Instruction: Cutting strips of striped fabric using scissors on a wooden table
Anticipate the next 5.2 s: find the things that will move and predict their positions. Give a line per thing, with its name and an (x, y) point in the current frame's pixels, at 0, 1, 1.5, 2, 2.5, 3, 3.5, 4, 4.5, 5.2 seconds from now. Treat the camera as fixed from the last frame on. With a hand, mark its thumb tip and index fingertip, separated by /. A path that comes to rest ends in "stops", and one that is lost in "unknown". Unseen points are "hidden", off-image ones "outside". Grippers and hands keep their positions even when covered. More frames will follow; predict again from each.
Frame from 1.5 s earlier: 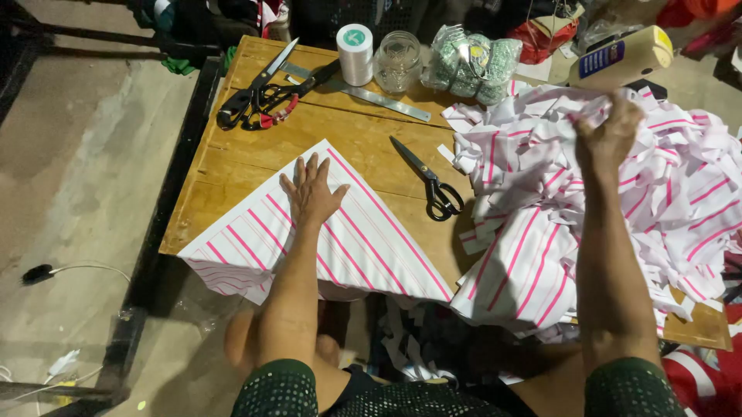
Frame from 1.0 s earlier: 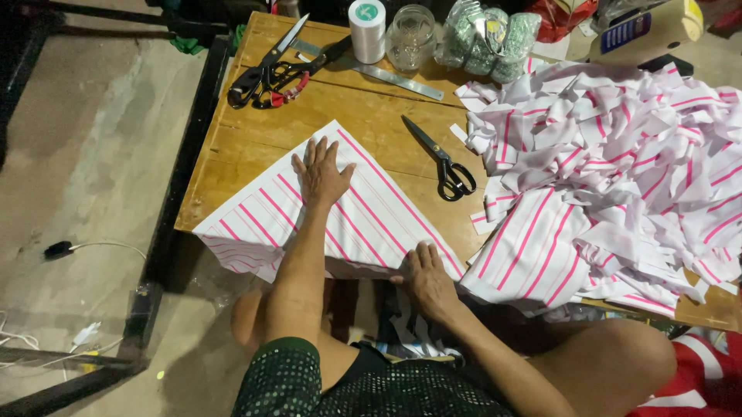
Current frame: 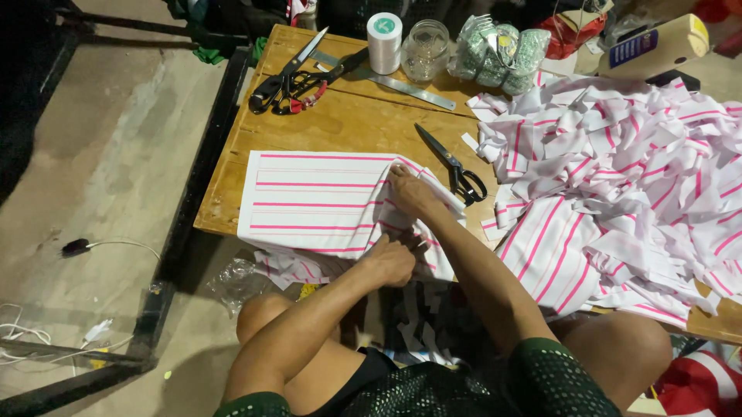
white fabric panel with pink stripes: (342, 211) (332, 196) (319, 199) (315, 197) (322, 202) (319, 197) (319, 193) (321, 181) (315, 182) (316, 187)
black scissors: (453, 166) (453, 166) (453, 166) (453, 166) (453, 166) (453, 166) (453, 166) (453, 166) (449, 165) (470, 206)
left hand: (408, 269)/(401, 272) (413, 253)/(412, 246) (368, 192)/(355, 167) (373, 200)/(365, 167) (344, 174)/(316, 151) (340, 164)/(311, 140) (352, 155)/(335, 131) (352, 133)/(340, 107) (406, 200)/(388, 174) (444, 243)/(439, 242)
right hand: (395, 188)/(390, 180) (405, 190)/(405, 187) (376, 234)/(372, 216) (406, 195)/(393, 178) (408, 241)/(413, 227) (397, 263)/(398, 226) (394, 266)/(388, 219) (395, 256)/(388, 210) (445, 201)/(444, 194) (477, 226)/(474, 222)

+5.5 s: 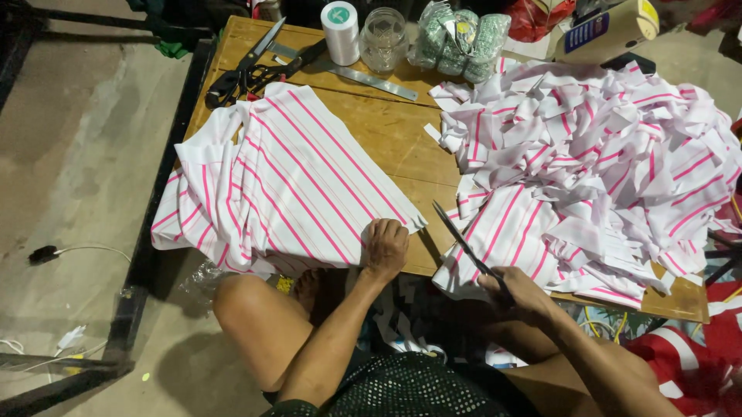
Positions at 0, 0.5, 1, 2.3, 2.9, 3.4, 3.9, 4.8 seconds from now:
black scissors: (473, 255) (451, 263) (447, 259) (424, 239) (413, 226) (409, 221) (408, 214) (395, 204)
right hand: (473, 283)/(489, 296) (456, 289)/(471, 299) (453, 291)/(465, 300) (426, 259)/(443, 269) (417, 245)/(434, 257) (412, 240)/(427, 253) (419, 238)/(428, 245) (401, 224)/(411, 234)

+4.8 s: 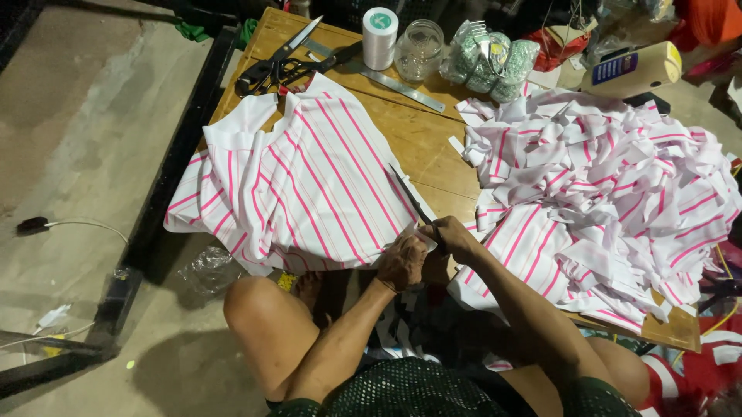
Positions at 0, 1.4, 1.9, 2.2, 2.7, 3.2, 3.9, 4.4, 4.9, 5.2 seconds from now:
white fabric panel with pink stripes: (296, 183) (296, 183) (295, 184) (294, 184) (298, 185) (302, 191) (291, 200) (286, 198) stops
black scissors: (419, 210) (406, 195) (404, 189) (401, 186) (402, 189) (414, 232) (442, 262) (404, 267) (393, 252) (394, 253)
left hand: (429, 249)/(423, 252) (427, 253)/(422, 259) (430, 255)/(420, 260) (429, 255)/(423, 259) (428, 258)/(425, 261) (402, 249)/(399, 241) (363, 206)/(328, 162) (365, 221)/(347, 165) (363, 226)/(347, 167) (361, 228)/(349, 166)
right hand: (419, 231)/(427, 241) (402, 215)/(415, 224) (396, 204)/(408, 216) (394, 202)/(407, 214) (399, 206)/(407, 216) (408, 244)/(409, 249) (432, 283)/(437, 298) (390, 296)/(406, 309) (378, 278)/(392, 292) (384, 277)/(395, 292)

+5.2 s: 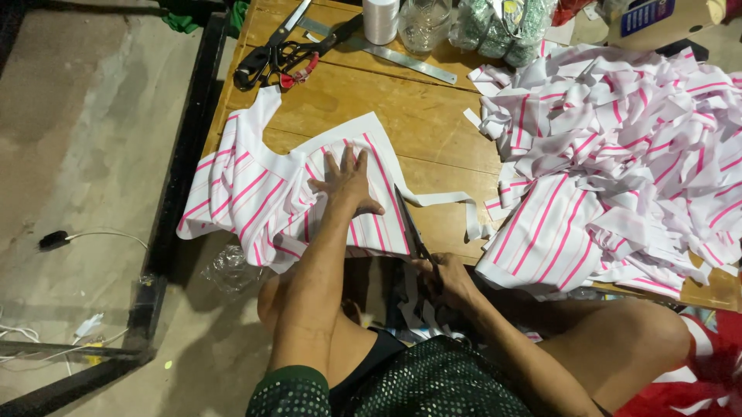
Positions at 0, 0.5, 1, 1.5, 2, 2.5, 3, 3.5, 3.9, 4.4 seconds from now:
black scissors: (417, 237) (412, 231) (407, 218) (402, 206) (400, 195) (397, 189) (396, 184) (393, 176) (389, 169) (384, 160)
right hand: (409, 264)/(422, 277) (406, 254)/(418, 267) (402, 241)/(410, 254) (394, 228)/(405, 244) (396, 206)/(404, 219) (391, 208)/(403, 220) (389, 200)/(401, 214) (386, 195)/(399, 206) (384, 189)/(397, 199) (380, 178)/(389, 189)

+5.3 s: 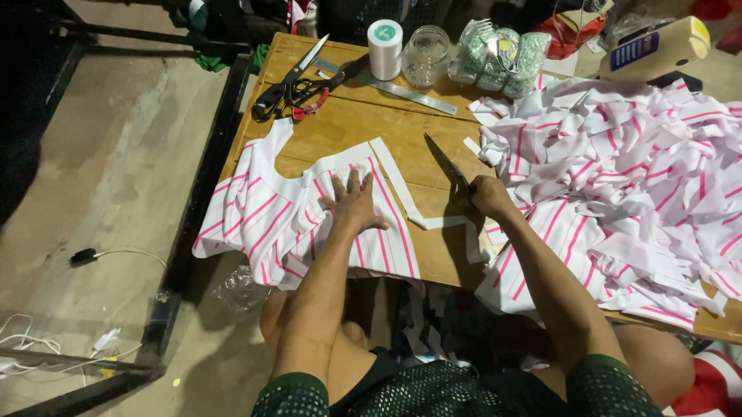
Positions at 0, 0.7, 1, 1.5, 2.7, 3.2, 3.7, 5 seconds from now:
white fabric panel with pink stripes: (304, 215) (309, 209) (312, 207) (313, 201) (326, 201) (341, 205) (337, 201) (319, 194)
long white fabric strip: (427, 222) (427, 222) (463, 216) (476, 232) (470, 175) stops
left hand: (386, 229)/(368, 175) (387, 211)/(370, 169) (430, 218)/(437, 197) (461, 227)/(467, 204) (389, 244)/(390, 241) (403, 216)/(428, 195) (377, 180)/(367, 153) (298, 152)/(291, 134)
right hand: (473, 194)/(468, 189) (386, 262)/(383, 252) (389, 258)/(385, 249) (392, 270)/(402, 268) (405, 238)/(401, 225) (415, 222)/(416, 209) (429, 213)/(429, 204) (390, 259)/(391, 236)

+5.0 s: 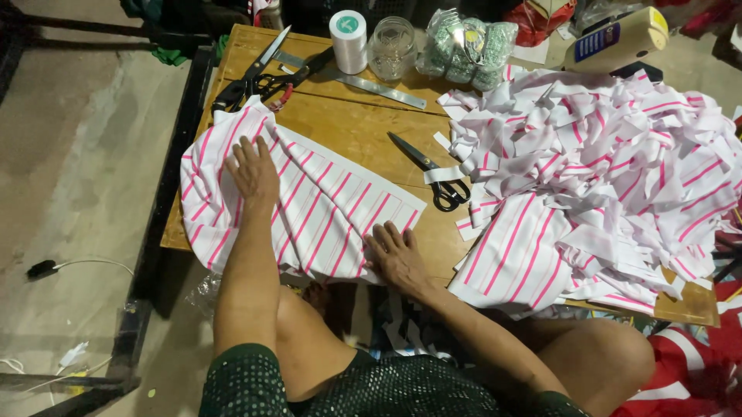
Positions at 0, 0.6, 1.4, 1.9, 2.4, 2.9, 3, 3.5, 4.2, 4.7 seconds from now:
black scissors: (431, 170) (432, 168) (426, 172) (427, 170) (467, 214) (469, 236) (467, 235) (460, 231) (455, 233) (448, 229)
long white fabric strip: (443, 175) (443, 175) (454, 157) hidden hidden hidden hidden hidden hidden hidden
left hand: (266, 156)/(257, 137) (320, 219)/(299, 167) (393, 216)/(367, 186) (398, 223)/(366, 188) (399, 223)/(370, 195) (408, 228)/(374, 198) (409, 228)/(374, 199) (411, 230)/(375, 200) (415, 234)/(377, 202) (417, 236)/(379, 202)
right hand: (366, 263)/(367, 239) (441, 198)/(447, 190) (448, 163)/(451, 164) (429, 199)/(442, 188) (481, 231)/(485, 239) (483, 257)/(500, 265) (480, 256)/(497, 264) (470, 253)/(485, 259) (466, 258)/(484, 264) (459, 253)/(476, 258)

